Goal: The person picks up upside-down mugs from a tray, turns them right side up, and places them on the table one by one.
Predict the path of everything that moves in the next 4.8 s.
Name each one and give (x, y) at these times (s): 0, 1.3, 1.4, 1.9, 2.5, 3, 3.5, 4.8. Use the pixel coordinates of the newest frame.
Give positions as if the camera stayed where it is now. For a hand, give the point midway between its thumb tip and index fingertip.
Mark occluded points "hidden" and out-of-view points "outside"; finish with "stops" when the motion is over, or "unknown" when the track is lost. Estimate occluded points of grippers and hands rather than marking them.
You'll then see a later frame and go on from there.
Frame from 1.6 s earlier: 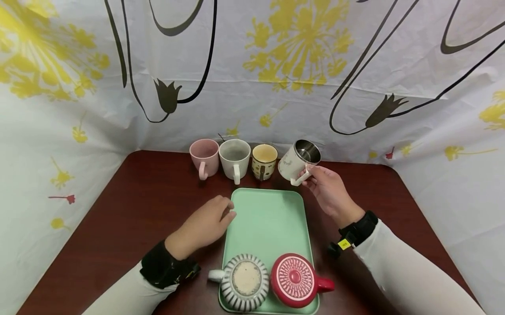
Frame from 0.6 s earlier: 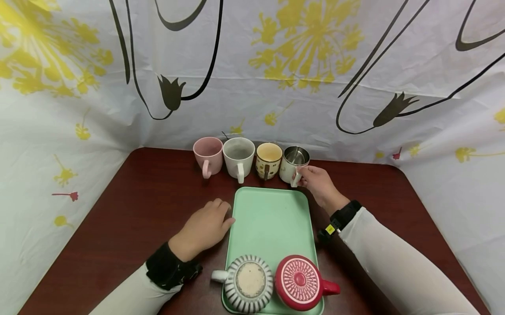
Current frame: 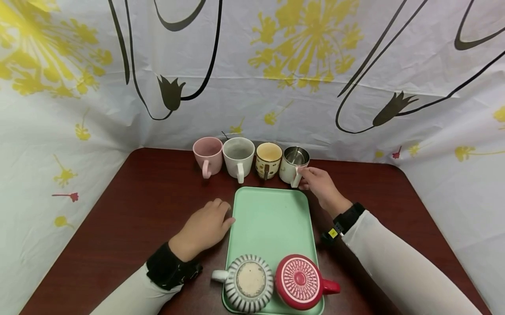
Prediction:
red mug: (299, 282) (299, 282) (299, 282) (299, 282) (299, 281) (299, 276) (301, 250) (299, 191)
right hand: (301, 171) (328, 240) (326, 255) (331, 286) (335, 296) (333, 282) (336, 253) (325, 207)

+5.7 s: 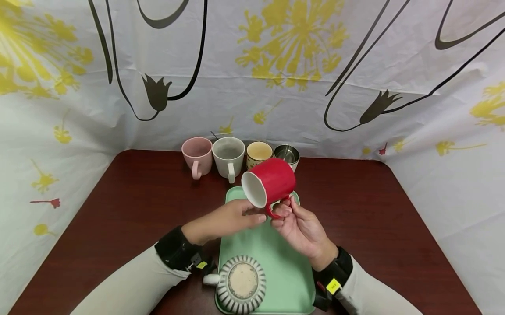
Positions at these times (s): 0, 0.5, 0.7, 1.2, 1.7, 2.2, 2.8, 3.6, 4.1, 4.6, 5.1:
red mug: (270, 182) (270, 174) (274, 176) (279, 179) (284, 176) (311, 164) (319, 168) (312, 169) stops
left hand: (267, 219) (266, 204) (268, 201) (273, 202) (280, 199) (313, 184) (325, 184) (320, 182) (321, 186) (312, 188) (271, 196)
right hand: (295, 200) (284, 203) (274, 209) (272, 212) (287, 220) (327, 229) (342, 234) (336, 237) (335, 239) (333, 235) (333, 229)

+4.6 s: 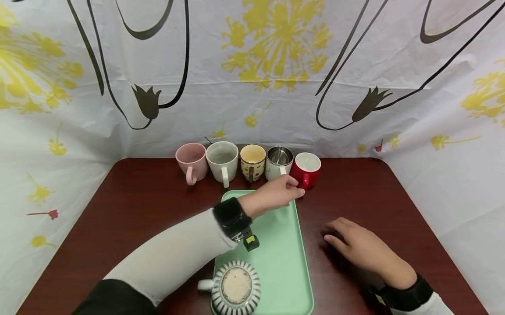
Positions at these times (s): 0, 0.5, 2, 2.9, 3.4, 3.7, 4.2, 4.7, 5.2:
gray and white striped mug: (236, 289) (236, 289) (236, 289) (242, 285) (245, 283) (246, 278) (254, 265) (274, 237) (272, 191)
left hand: (304, 189) (262, 199) (221, 265) (212, 290) (216, 287) (218, 279) (229, 267) (246, 241) (252, 203)

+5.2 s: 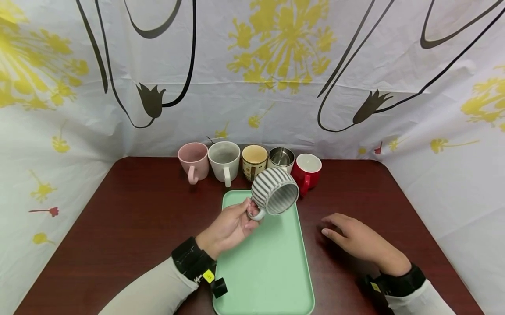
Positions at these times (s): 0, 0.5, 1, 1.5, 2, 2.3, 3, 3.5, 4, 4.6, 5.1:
gray and white striped mug: (275, 191) (274, 192) (276, 190) (274, 186) (270, 189) (262, 193) (264, 194) (300, 178) (343, 165) (338, 173) (336, 175)
left hand: (255, 202) (255, 203) (258, 204) (264, 209) (270, 217) (273, 224) (278, 226) (249, 210) (225, 211) stops
right hand: (326, 228) (309, 231) (276, 226) (273, 219) (276, 218) (273, 220) (282, 216) (318, 198) (353, 182) (348, 185) (342, 187)

